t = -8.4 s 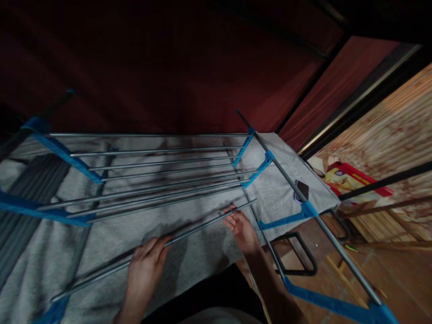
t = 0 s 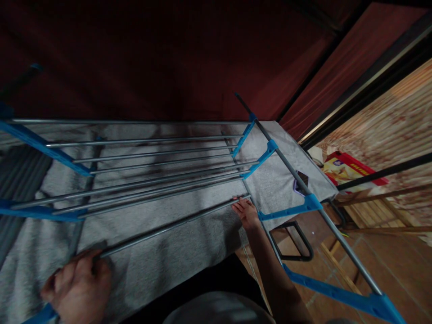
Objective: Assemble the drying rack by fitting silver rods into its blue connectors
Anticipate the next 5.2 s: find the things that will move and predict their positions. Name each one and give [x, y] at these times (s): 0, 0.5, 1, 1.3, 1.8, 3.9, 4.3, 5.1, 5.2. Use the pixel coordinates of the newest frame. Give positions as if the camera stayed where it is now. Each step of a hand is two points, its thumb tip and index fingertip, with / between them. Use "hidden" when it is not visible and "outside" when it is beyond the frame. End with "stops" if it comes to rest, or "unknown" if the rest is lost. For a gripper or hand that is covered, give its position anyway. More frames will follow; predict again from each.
silver metal rod: [164, 229] [165, 229] [165, 228] [165, 228] [164, 228] [189, 220] [188, 219] [190, 216] [191, 215]
left hand: [105, 260]/[102, 254] [104, 259]/[102, 252] [104, 259]/[99, 248] [104, 259]/[100, 251] [104, 260]/[104, 257] [91, 254]/[82, 256] [99, 256]/[84, 259] [79, 249]/[53, 249] [77, 248]/[52, 252]

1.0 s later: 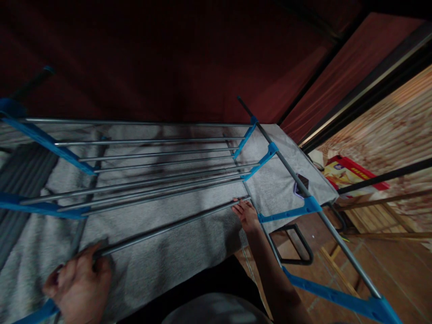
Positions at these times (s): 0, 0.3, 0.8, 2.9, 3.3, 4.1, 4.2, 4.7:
silver metal rod: [165, 228] [165, 228] [165, 228] [190, 220] stops
left hand: [105, 257]/[100, 246] [105, 257]/[102, 249] [105, 258]/[105, 255] [93, 252]/[83, 253] [100, 254]/[86, 256] [81, 246]/[56, 246] [79, 245]/[54, 249] [97, 254]/[64, 259]

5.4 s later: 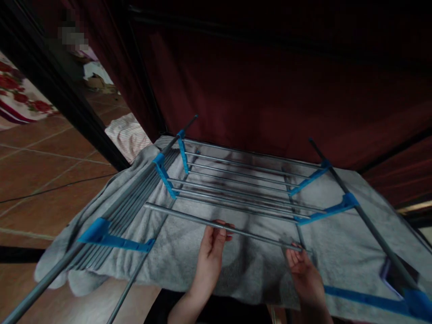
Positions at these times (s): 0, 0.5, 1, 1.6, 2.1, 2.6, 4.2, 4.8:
silver metal rod: [229, 229] [213, 219] [246, 223] [226, 232] [220, 232] [217, 229] [236, 234] [241, 230]
left hand: [224, 229]/[224, 225] [232, 238]/[232, 216] [236, 235]/[240, 221] [230, 237]/[234, 228] [221, 235]/[229, 230] [207, 231]/[212, 227] [189, 230]/[197, 221] [181, 224]/[183, 218]
right hand: [301, 249]/[298, 249] [242, 257]/[233, 258] [270, 252]/[265, 247] [309, 236]/[308, 231] [303, 233]/[306, 235] [294, 239]/[299, 245] unknown

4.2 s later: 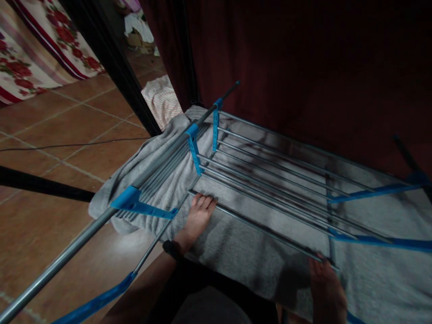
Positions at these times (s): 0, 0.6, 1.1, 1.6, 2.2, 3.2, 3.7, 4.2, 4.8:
silver metal rod: [257, 226] [263, 224] [257, 226] [256, 225] [248, 220] [246, 218] [247, 217] stops
left hand: [210, 208]/[218, 202] [202, 201]/[205, 195] [203, 206]/[207, 199] [203, 204]/[204, 197] [205, 203]/[205, 194] [201, 201]/[202, 197] [202, 200]/[200, 193] [201, 201]/[201, 197] [200, 202]/[200, 197]

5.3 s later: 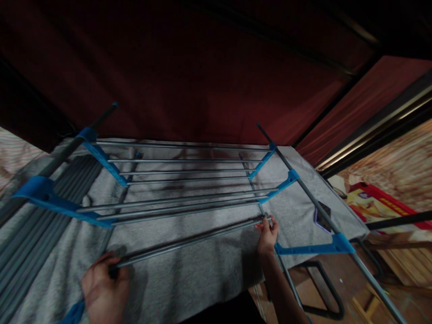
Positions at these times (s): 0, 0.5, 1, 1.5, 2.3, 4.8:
silver metal rod: [194, 239] [196, 239] [199, 238] [205, 238] [205, 239] [214, 238]
left hand: [124, 265]/[120, 261] [125, 265]/[121, 262] [125, 264]/[124, 259] [122, 268]/[125, 259] [122, 269]/[127, 262] [122, 274]/[130, 249]

